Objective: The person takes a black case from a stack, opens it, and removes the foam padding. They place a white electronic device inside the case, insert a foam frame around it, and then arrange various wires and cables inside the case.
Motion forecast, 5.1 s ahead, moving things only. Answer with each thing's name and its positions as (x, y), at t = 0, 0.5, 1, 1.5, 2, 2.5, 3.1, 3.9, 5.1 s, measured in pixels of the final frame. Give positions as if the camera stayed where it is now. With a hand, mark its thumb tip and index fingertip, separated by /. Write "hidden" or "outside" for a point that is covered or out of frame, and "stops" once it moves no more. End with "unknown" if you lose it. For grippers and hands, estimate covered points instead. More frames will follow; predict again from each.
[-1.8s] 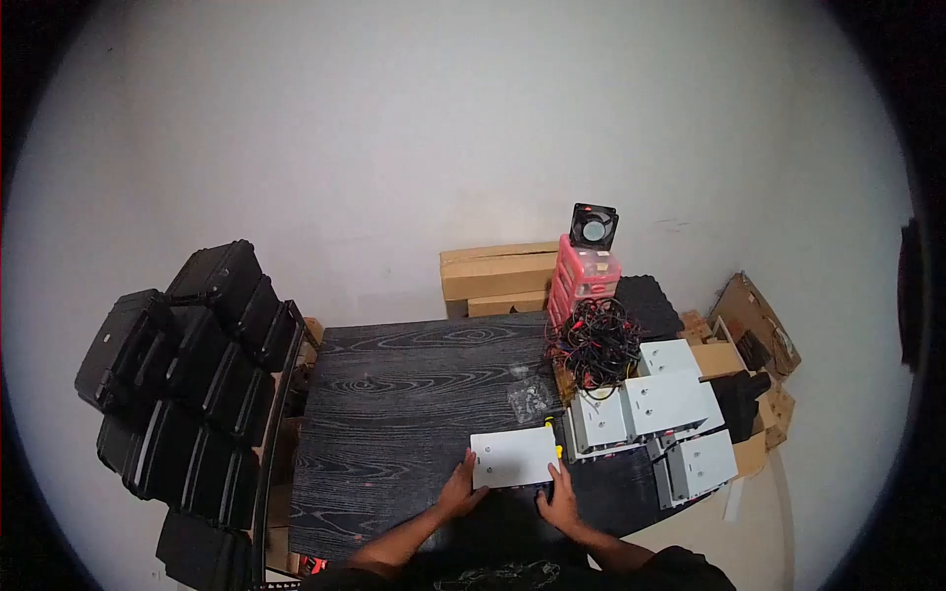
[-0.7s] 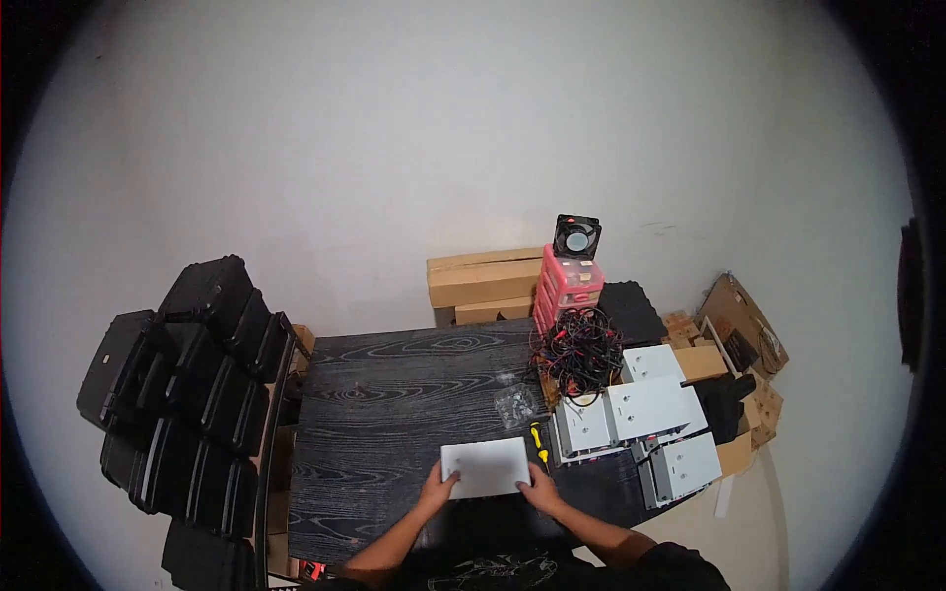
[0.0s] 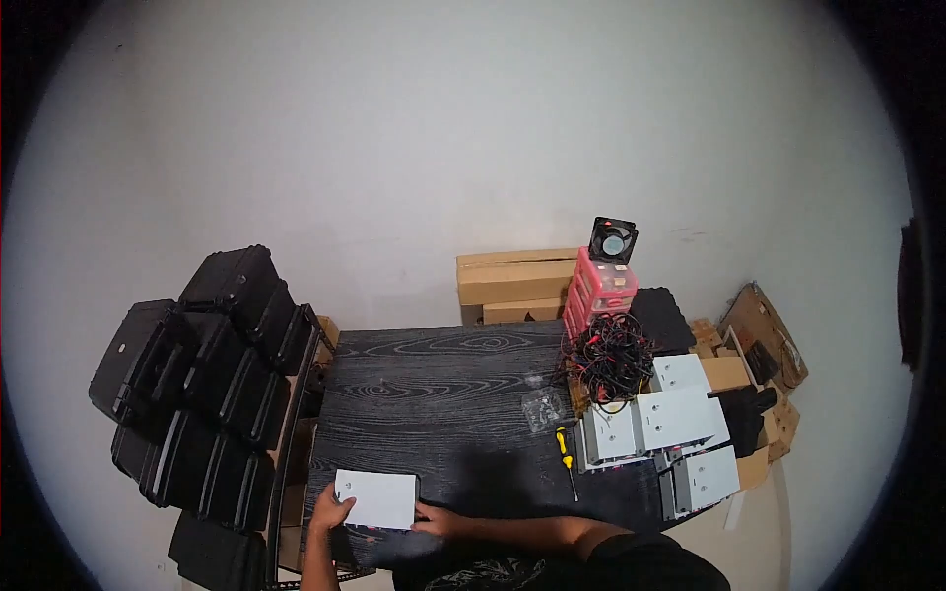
black hard case: (145, 362) (145, 362) (145, 362) (144, 364) (177, 356) (353, 375) (407, 424) (426, 421) (480, 420)
left hand: (355, 501)/(343, 486) (353, 511)/(342, 496) (251, 496)/(242, 469) (118, 426)/(101, 409) (143, 432)/(120, 401) (292, 413)/(274, 380) (355, 442)/(350, 416) (394, 442)/(367, 413) (464, 468)/(446, 423)
right hand: (410, 527)/(403, 499) (410, 537)/(406, 509) (320, 438)/(313, 430) (167, 328)/(176, 297) (212, 352)/(230, 284) (404, 410)/(426, 374) (448, 457)/(460, 442) (466, 451)/(478, 421) (516, 473)/(505, 432)

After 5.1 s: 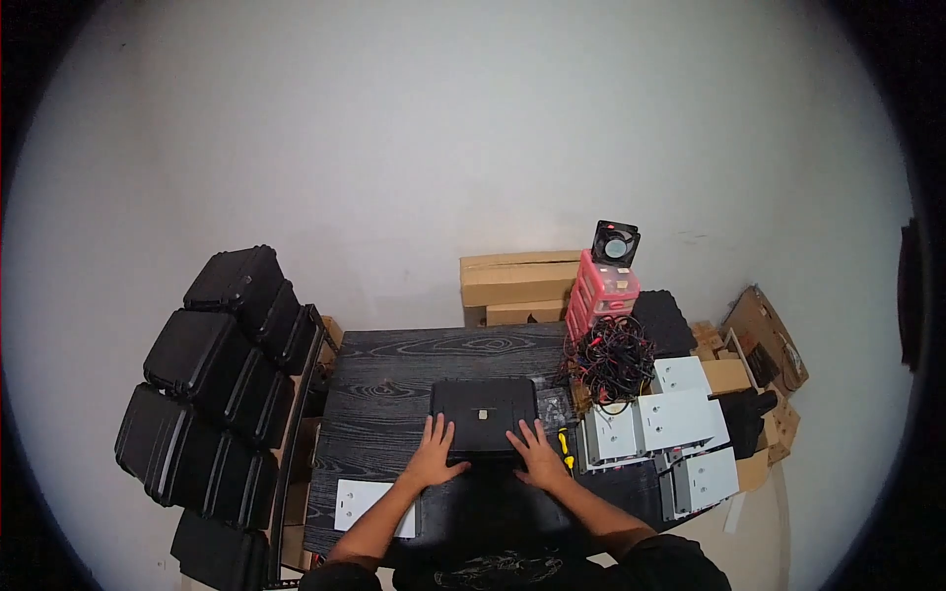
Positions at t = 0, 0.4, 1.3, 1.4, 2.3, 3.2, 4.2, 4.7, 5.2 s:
black hard case: (483, 420) (491, 427) (491, 431) (490, 431) (492, 426) (491, 397) stops
left hand: (467, 467)/(450, 423) (460, 484)/(462, 437) (457, 493)/(461, 443) (458, 494)/(463, 444) (448, 432)/(444, 422) (454, 366)/(433, 343) (266, 487)/(265, 475) (179, 544)/(164, 540) (180, 548)/(163, 542)
right hand: (519, 472)/(508, 432) (527, 473)/(515, 441) (524, 474)/(516, 450) (523, 473)/(516, 449) (545, 429)/(547, 413) (524, 388)/(544, 350) (390, 456)/(378, 447) (262, 554)/(238, 537) (242, 555)/(228, 534)

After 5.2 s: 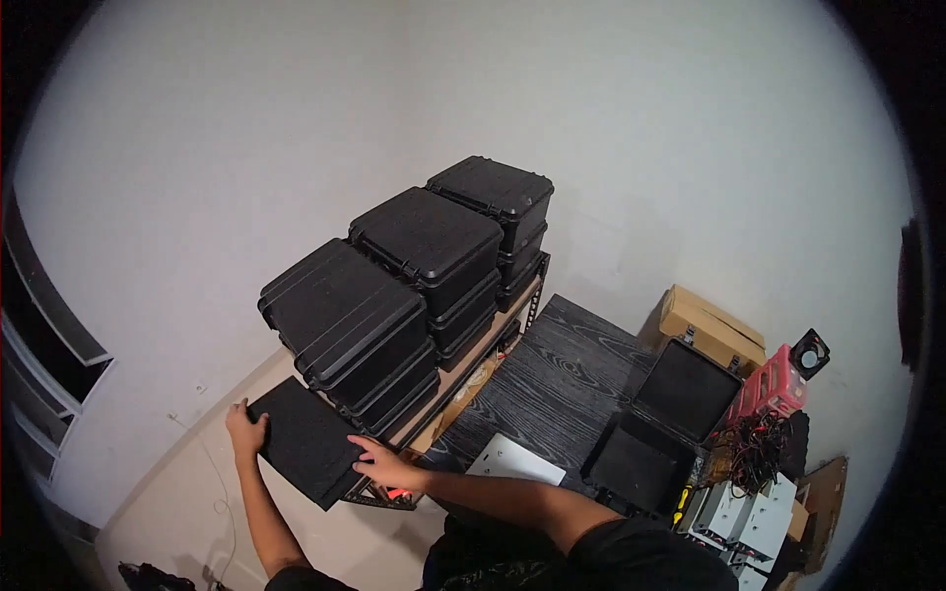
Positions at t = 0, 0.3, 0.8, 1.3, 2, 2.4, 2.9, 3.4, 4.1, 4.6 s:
white electronic device: (514, 465) (514, 465) (514, 465) (514, 465) (514, 465) (514, 465) (514, 465) (519, 480) (533, 481) (659, 477)
flat black foam sheet: (306, 439) (272, 424) (509, 462) (668, 441) (651, 464) stops
left hand: (264, 417)/(246, 401) (217, 433)/(207, 423) (446, 491)/(421, 474) (637, 445)/(645, 409) (620, 473)/(627, 446) (616, 474)/(623, 454) (617, 479)/(624, 459) (515, 453)/(512, 430) (520, 461)/(515, 436) (650, 456)/(650, 432)
right hand: (355, 466)/(348, 436) (365, 481)/(359, 447) (507, 492)/(506, 463) (683, 473)/(701, 460) (670, 492)/(683, 473) (665, 497)/(675, 478) (654, 495)/(660, 478) (652, 490)/(658, 477) (605, 500)/(615, 463) (647, 520)/(668, 453)

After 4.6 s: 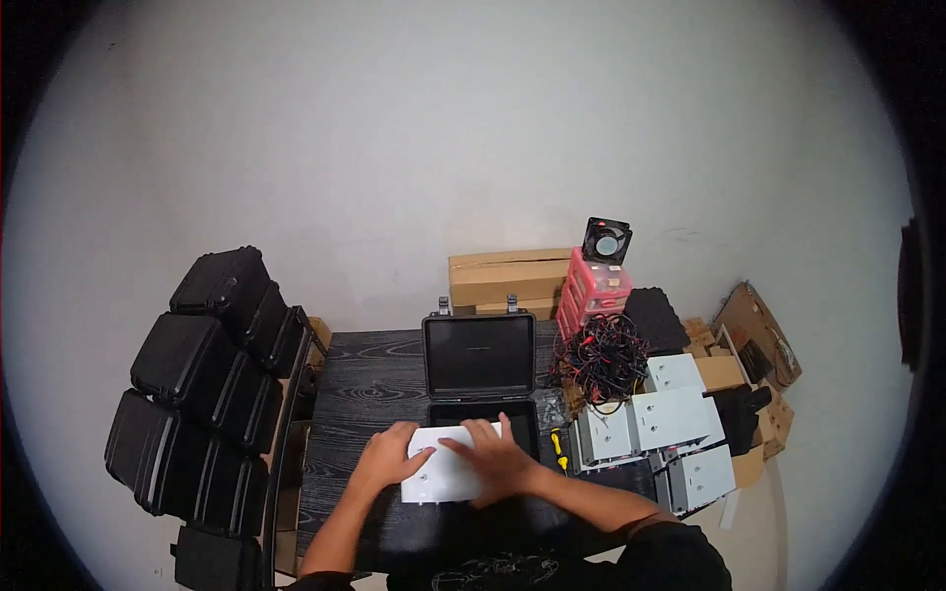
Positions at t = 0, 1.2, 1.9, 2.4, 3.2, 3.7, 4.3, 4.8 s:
white electronic device: (451, 464) (488, 434) (396, 477) (380, 511) stops
black foam frame: (742, 414) (742, 414) (742, 414) (742, 414) (742, 414) (742, 414) (739, 409) (772, 391)
left hand: (429, 449)/(419, 426) (430, 444)/(431, 429) (355, 450)/(354, 445) (368, 498)/(344, 482) (363, 501)/(344, 492) (536, 479)/(530, 458) (553, 478)/(533, 444) (557, 472)/(534, 444)
right hand: (478, 503)/(444, 438) (502, 462)/(487, 424) (413, 511)/(395, 465) (398, 540)/(379, 501) (409, 527)/(394, 502) (647, 432)/(646, 420) (739, 419)/(759, 410) (768, 390)/(782, 387)

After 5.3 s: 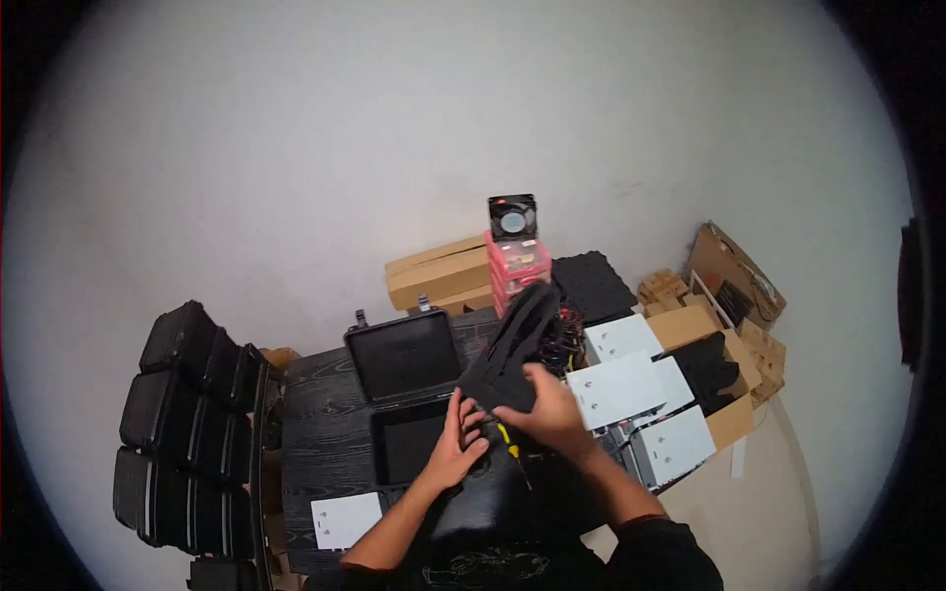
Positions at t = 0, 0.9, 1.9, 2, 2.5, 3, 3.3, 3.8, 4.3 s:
black foam frame: (511, 356) (401, 423) (422, 433) (421, 433) (421, 437) (421, 441) (423, 441) (423, 441) (378, 427)
left hand: (486, 441)/(454, 394) (335, 416)/(336, 399) (377, 425)/(361, 414) (380, 429)/(359, 413) (389, 442)/(366, 420) (390, 481)/(390, 459) (395, 489)/(392, 470) (400, 472)/(395, 448) (329, 507)/(312, 492)
right hand: (500, 413)/(525, 369) (453, 404)/(475, 367) (471, 415)/(466, 384) (474, 417)/(468, 385) (451, 428)/(456, 395) (473, 468)/(466, 457) (470, 475)/(467, 463) (458, 469)/(452, 446) (403, 496)/(387, 477)

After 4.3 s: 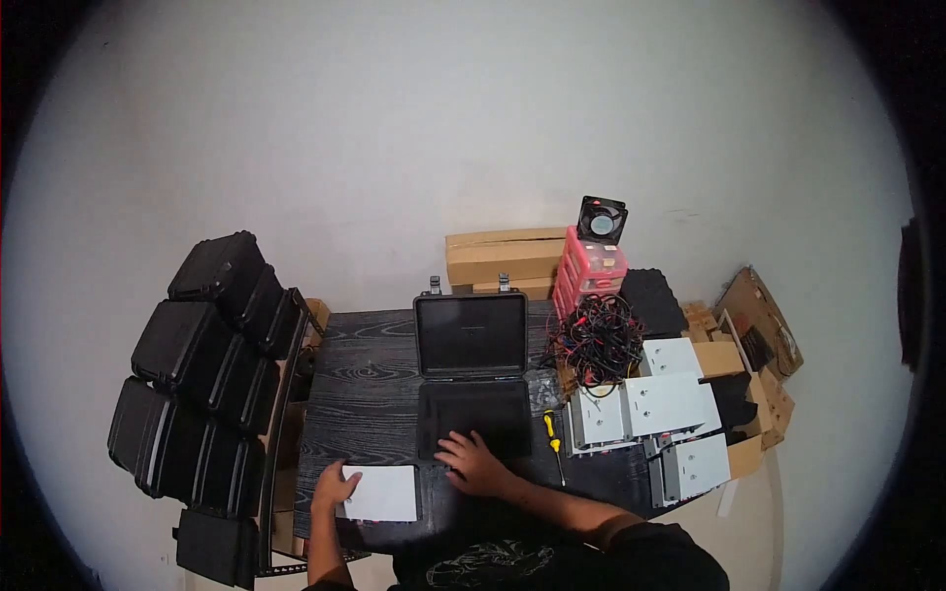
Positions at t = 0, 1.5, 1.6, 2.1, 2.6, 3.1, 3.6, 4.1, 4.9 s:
white electronic device: (378, 492) (481, 426) (477, 426) (477, 417) (477, 421) (478, 424) stops
left hand: (358, 475)/(340, 457) (432, 426)/(433, 411) (432, 429)/(433, 413) (428, 430)/(431, 413) (430, 430)/(432, 413) (440, 433)/(435, 413) (469, 458)/(471, 407) (467, 452)/(483, 402) (472, 457)/(484, 407)
right hand: (452, 475)/(439, 454) (491, 452)/(468, 392) (488, 447)/(462, 393) (485, 443)/(463, 397) (485, 455)/(461, 413) (487, 455)/(462, 415) (493, 457)/(486, 442) (522, 464)/(524, 453) (524, 465)/(524, 454)

